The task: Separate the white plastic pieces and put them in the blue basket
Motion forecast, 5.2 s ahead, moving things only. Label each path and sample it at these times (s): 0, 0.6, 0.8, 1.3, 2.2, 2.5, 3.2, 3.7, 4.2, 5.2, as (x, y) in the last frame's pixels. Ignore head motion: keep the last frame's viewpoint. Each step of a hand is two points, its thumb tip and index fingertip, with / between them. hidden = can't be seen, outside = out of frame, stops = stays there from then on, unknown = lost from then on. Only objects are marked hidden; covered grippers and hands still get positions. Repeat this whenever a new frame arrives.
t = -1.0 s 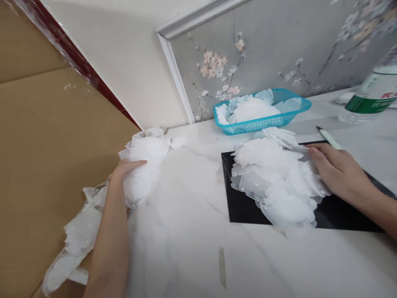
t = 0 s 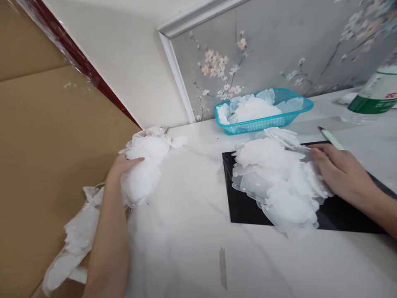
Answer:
small stack of white plastic pieces: (139, 151) (126, 147) (111, 129) hidden hidden hidden hidden hidden hidden hidden
small white plastic piece: hidden hidden hidden hidden (149, 144) (116, 115) hidden hidden hidden hidden
left hand: (143, 159)/(136, 157) (121, 146)/(114, 143) (110, 133)/(101, 129) unknown

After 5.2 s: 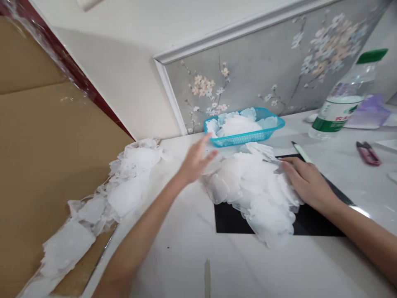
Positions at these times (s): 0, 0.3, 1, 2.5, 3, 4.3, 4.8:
tangled white plastic scrap sheets: (93, 211) (93, 211) (93, 211) (93, 211) (93, 211) (82, 229) (79, 199)
left hand: (210, 149)/(208, 133) (109, 172)/(108, 165) (119, 161)/(120, 157) (253, 156)/(254, 150) (188, 164)/(186, 156) (136, 173)/(129, 171) (15, 163)/(39, 166)

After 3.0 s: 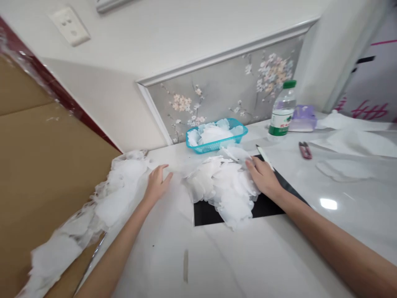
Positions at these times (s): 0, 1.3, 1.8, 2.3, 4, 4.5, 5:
tangled white plastic scrap sheets: (87, 219) (70, 243) (71, 210) (65, 245) (70, 235) stops
stack of scalloped white plastic pieces: hidden (130, 175) (130, 175) (130, 175) (103, 179) (81, 178) (124, 178)
left hand: (171, 173)/(169, 167) (123, 187)/(117, 186) (10, 185)/(32, 186) (64, 212)/(48, 220) (109, 175)/(106, 174) (84, 172)/(76, 170) unknown

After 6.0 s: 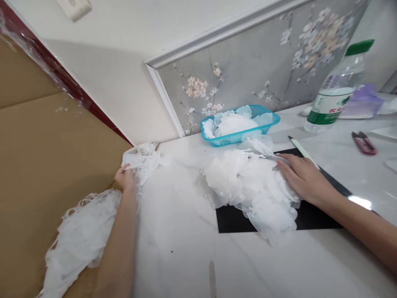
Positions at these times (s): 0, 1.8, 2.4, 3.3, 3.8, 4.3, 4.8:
tangled white plastic scrap sheets: (82, 236) (64, 245) (86, 231) (84, 231) (82, 231) (93, 227) (93, 227)

